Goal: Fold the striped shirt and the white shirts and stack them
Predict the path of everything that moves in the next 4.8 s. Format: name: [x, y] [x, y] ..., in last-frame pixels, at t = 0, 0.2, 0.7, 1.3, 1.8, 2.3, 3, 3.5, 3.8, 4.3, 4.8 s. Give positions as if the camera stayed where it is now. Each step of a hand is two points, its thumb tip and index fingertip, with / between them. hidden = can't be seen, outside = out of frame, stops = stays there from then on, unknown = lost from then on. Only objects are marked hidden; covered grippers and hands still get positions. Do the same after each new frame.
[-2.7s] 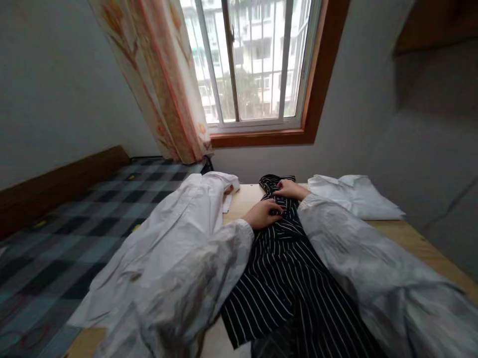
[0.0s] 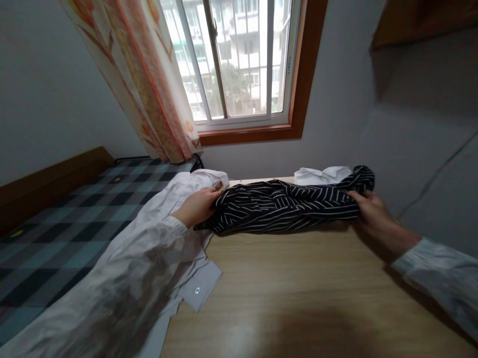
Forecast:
black shirt with white stripes: [284, 207] [285, 219] [287, 219] [287, 212] [289, 212] [295, 213] [289, 209] [294, 213] [294, 212] [296, 214] [298, 222]
left hand: [216, 208]/[222, 203] [218, 223]/[225, 213] [237, 201]/[233, 191] [233, 189]/[227, 190] [224, 190]/[224, 191] [245, 199]/[239, 194] [226, 179]/[226, 179] [253, 214]/[250, 209] [262, 237]/[260, 236] [268, 251]/[263, 251] [270, 274]/[256, 272]
right hand: [343, 190]/[346, 190] [345, 201]/[350, 204] [338, 223]/[323, 200] [337, 164]/[338, 172] [335, 178]/[345, 183] [354, 189]/[367, 193] [336, 166]/[341, 168] [352, 192]/[362, 189] [379, 204]/[387, 206] [370, 241]/[363, 222] [376, 262]/[364, 247]

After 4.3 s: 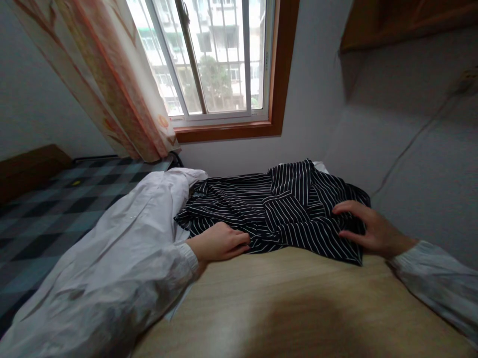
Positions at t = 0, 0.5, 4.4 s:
black shirt with white stripes: [275, 210] [276, 218] [281, 233]
left hand: [248, 249]/[243, 250] [249, 272]/[235, 272] unknown
right hand: [339, 230]/[333, 213] [344, 248]/[334, 236] [348, 230]/[343, 218]

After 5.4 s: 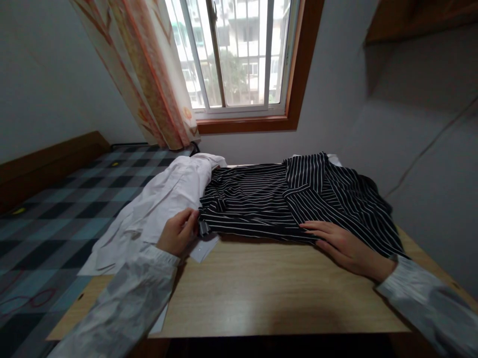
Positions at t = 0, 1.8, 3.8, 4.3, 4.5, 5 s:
left hand: [198, 213]/[197, 226] [216, 237]/[215, 243] [214, 206]/[206, 208] [223, 210]/[224, 204] [225, 213]/[225, 203] [215, 191]/[211, 188]
right hand: [316, 242]/[301, 229] [382, 235]/[374, 231] [367, 201]/[377, 202] [369, 198]/[378, 198] unknown

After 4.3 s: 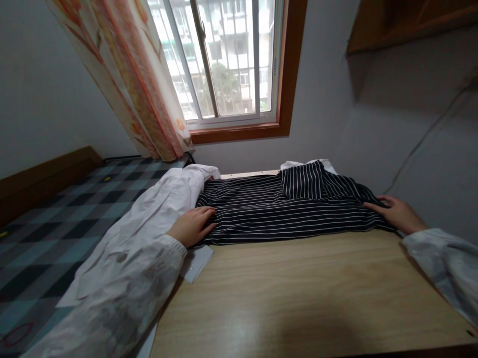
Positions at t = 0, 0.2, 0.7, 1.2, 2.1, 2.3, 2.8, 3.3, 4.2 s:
black shirt with white stripes: [284, 207] [287, 209] [287, 209] [285, 210] [284, 212] [285, 213] [286, 214] stops
left hand: [216, 223]/[218, 217] [218, 226]/[219, 216] [209, 203]/[205, 200] [205, 196]/[206, 189] [242, 184]/[236, 177] [240, 183]/[236, 182] [229, 187]/[228, 186] [230, 202]/[224, 204] [259, 221]/[253, 218]

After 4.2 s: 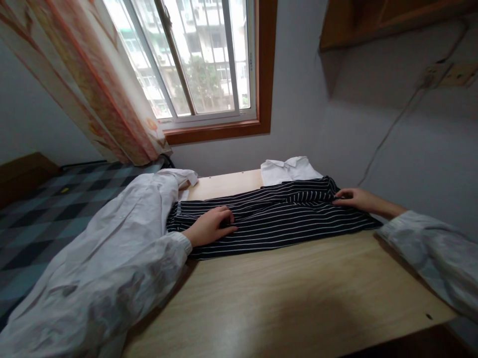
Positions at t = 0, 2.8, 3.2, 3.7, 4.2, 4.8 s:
left hand: [238, 228]/[233, 225] [187, 242]/[182, 238] [231, 234]/[231, 221] [233, 217]/[230, 210] [224, 218]/[222, 220] [263, 217]/[262, 208]
right hand: [329, 203]/[335, 201] [338, 207]/[342, 211] [332, 203]/[337, 202] [327, 202]/[327, 191] [340, 193]/[333, 193] [318, 192]/[311, 188]

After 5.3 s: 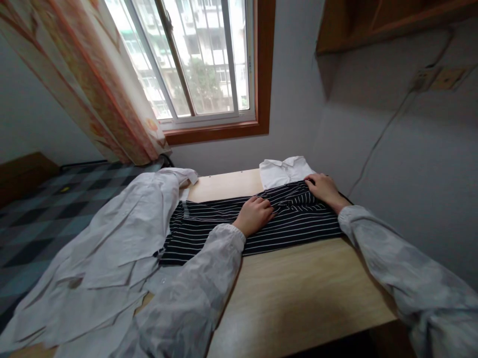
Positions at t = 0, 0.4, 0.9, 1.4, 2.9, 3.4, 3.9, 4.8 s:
black shirt with white stripes: [270, 220] [268, 222] [268, 223] [268, 222] [269, 223] [271, 221] [272, 221] [292, 217]
left hand: [276, 214]/[271, 215] [282, 224]/[287, 210] [279, 226]/[284, 213] [281, 231]/[290, 210] [184, 233]/[186, 237] [194, 217]/[179, 217] [190, 213]/[187, 207] [239, 269]/[240, 237]
right hand: [306, 180]/[303, 181] [295, 211]/[289, 205] [315, 191]/[321, 188] [326, 195]/[329, 189] [246, 236]/[241, 210] [232, 241]/[230, 216] [232, 241]/[230, 217] unknown

